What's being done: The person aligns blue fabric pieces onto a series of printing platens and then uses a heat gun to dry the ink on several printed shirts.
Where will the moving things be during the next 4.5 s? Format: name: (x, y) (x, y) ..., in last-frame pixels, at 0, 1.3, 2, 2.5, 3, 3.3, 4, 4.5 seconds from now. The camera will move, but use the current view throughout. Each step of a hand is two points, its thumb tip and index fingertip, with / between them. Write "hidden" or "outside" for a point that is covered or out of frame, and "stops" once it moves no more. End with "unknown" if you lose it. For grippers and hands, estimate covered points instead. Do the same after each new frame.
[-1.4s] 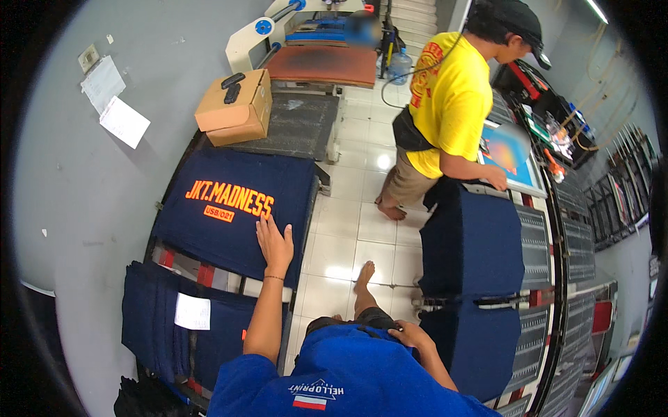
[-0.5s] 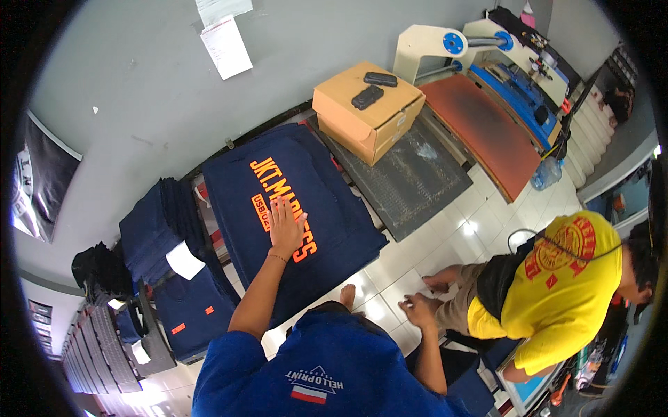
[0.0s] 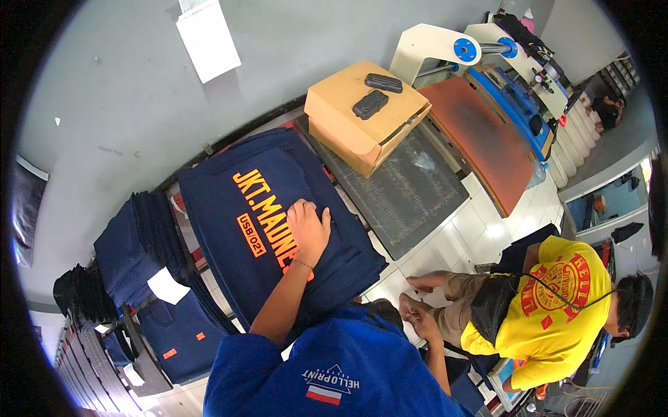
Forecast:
left hand: (327, 211)/(313, 203) (324, 221)/(300, 203) (333, 216)/(303, 197) (395, 301)/(402, 279) (426, 279)/(426, 272) (451, 249)/(451, 246) (503, 218)/(501, 215) (508, 217)/(504, 212)
right hand: (405, 317)/(410, 311) (400, 319)/(403, 310) (396, 326)/(401, 321) (391, 321)/(397, 319) (392, 345)/(392, 342) (394, 349)/(396, 345) (349, 308)/(343, 305) (334, 282)/(328, 276)

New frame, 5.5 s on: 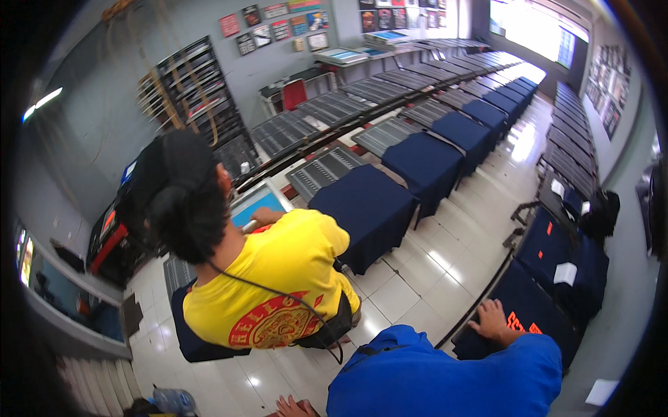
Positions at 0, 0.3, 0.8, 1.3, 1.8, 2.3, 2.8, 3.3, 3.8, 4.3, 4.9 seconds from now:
left hand: (303, 396)/(295, 394) (312, 388)/(299, 383) (314, 392)/(298, 385) outside/(301, 408) outside/(303, 409) outside/(302, 409) (315, 357)/(302, 352) (275, 336)/(275, 335) (214, 322)/(218, 321) (194, 286)/(198, 286) (202, 203)/(206, 204)
right hand: (470, 323)/(479, 307) (488, 339)/(502, 320) (484, 338)/(500, 321) (488, 337)/(502, 320) (490, 333)/(503, 316) (490, 333)/(503, 316) (390, 324)/(390, 320) (281, 300)/(282, 298) (214, 213)/(218, 215) (216, 185)/(223, 189) (219, 175)/(221, 180)

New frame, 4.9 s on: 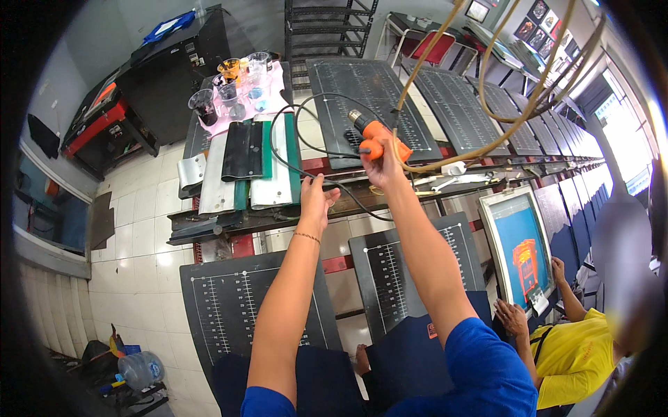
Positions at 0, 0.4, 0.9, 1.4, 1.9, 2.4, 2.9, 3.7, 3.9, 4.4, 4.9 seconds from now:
orange heat gun: (380, 138) (432, 233) (550, 376) (543, 416) (506, 389) (419, 408) (267, 395) outside outside (305, 405) (278, 391)
black power cord with white socket: (453, 169) (465, 178) (461, 201) hidden (472, 416) (269, 307) (319, 249) (284, 414) (220, 365) (332, 378) (340, 391)
left hand: (319, 175)/(320, 175) (342, 278)/(348, 280) (388, 408)/(393, 410) unknown
right hand: (380, 135)/(371, 140) (427, 255)/(416, 245) (519, 409)/(523, 379) outside/(523, 416) (484, 411)/(488, 394) (398, 416)/(394, 397) (280, 395)/(262, 371) outside outside outside outside/(302, 413)

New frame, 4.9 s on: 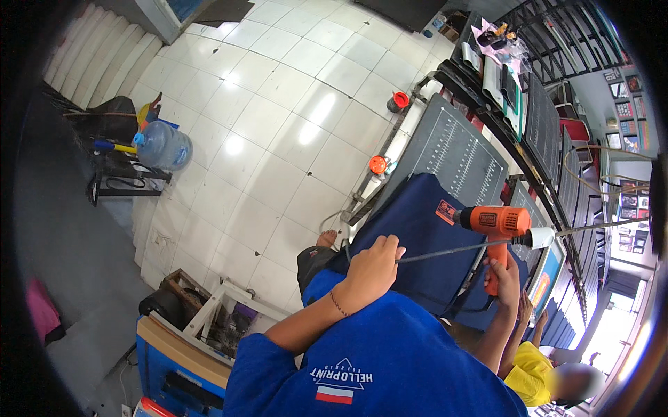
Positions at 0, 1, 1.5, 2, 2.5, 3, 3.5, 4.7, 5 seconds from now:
orange heat gun: (498, 223) (494, 219) (494, 208) (488, 215) (485, 207) (479, 215) (480, 212) (490, 228) (491, 233)
black power cord with white socket: (540, 238) (556, 170) (521, 208) (502, 186) (497, 166) (511, 189) (513, 171) (499, 184) (495, 185)
left hand: (399, 252)/(391, 252) (334, 169)/(327, 170) (293, 173)/(283, 181) (328, 201)/(319, 211) (374, 176)/(374, 173) (400, 177)/(395, 173) (400, 177)/(395, 172) (380, 180)/(374, 180) (372, 196)/(369, 194)
right hand: (493, 259)/(492, 251) (490, 255)/(488, 246) (500, 245)/(496, 237) (487, 242)/(481, 236) (476, 241)/(471, 237) (470, 252)/(467, 245) (474, 248)/(469, 239) (479, 261)/(476, 253) (479, 265)/(476, 257)

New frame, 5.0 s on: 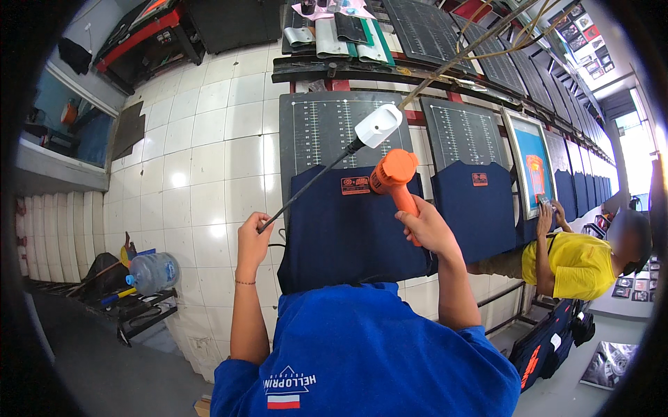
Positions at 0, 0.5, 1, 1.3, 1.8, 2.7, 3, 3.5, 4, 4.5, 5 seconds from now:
orange heat gun: (394, 175) (392, 170) (383, 166) (371, 161) (441, 193) (515, 166) (512, 167) (507, 162) (503, 162) (504, 170) (508, 172)
black power cord with white socket: (378, 126) (374, 141) (367, 152) (343, 173) (345, 222) (407, 185) (407, 190) (408, 189) (416, 178) (459, 168) (458, 166)
left hand: (271, 222)/(268, 222) (267, 234)/(265, 232) (262, 246)/(266, 248) (260, 266)/(266, 270) (294, 296)/(298, 302) (350, 271)/(351, 278) (349, 271)/(350, 279) (351, 270)/(351, 279) (359, 271)/(357, 277) (403, 252)/(387, 242) (358, 186)/(333, 180)
right hand: (400, 215)/(399, 207) (398, 209)/(396, 202) (380, 205)/(379, 202) (365, 200)/(364, 196) (449, 227)/(440, 225) (518, 190)/(513, 190) (517, 191)/(510, 188) (512, 190)/(506, 186) (510, 190)/(503, 186) (513, 199)/(505, 192) (515, 201)/(508, 193)

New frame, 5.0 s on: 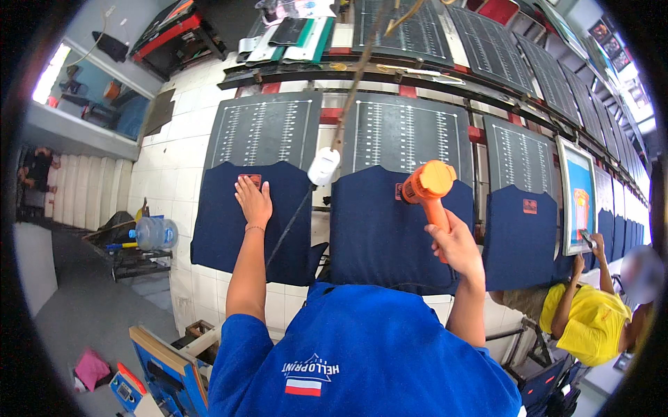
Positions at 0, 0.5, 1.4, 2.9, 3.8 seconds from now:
orange heat gun: (429, 185) (448, 187) (445, 188) (448, 171) (438, 175)
black power cord with white socket: (324, 166) (324, 166) (324, 166) (331, 172) (367, 186)
left hand: (268, 184)/(246, 176) (263, 184)/(245, 175) (258, 183)/(240, 177) (296, 237)/(300, 237) (320, 267)/(322, 270)
right hand: (429, 227)/(429, 215) (445, 228)/(444, 219) (442, 231)/(442, 220) (437, 210)/(439, 206) (422, 209)/(421, 207)

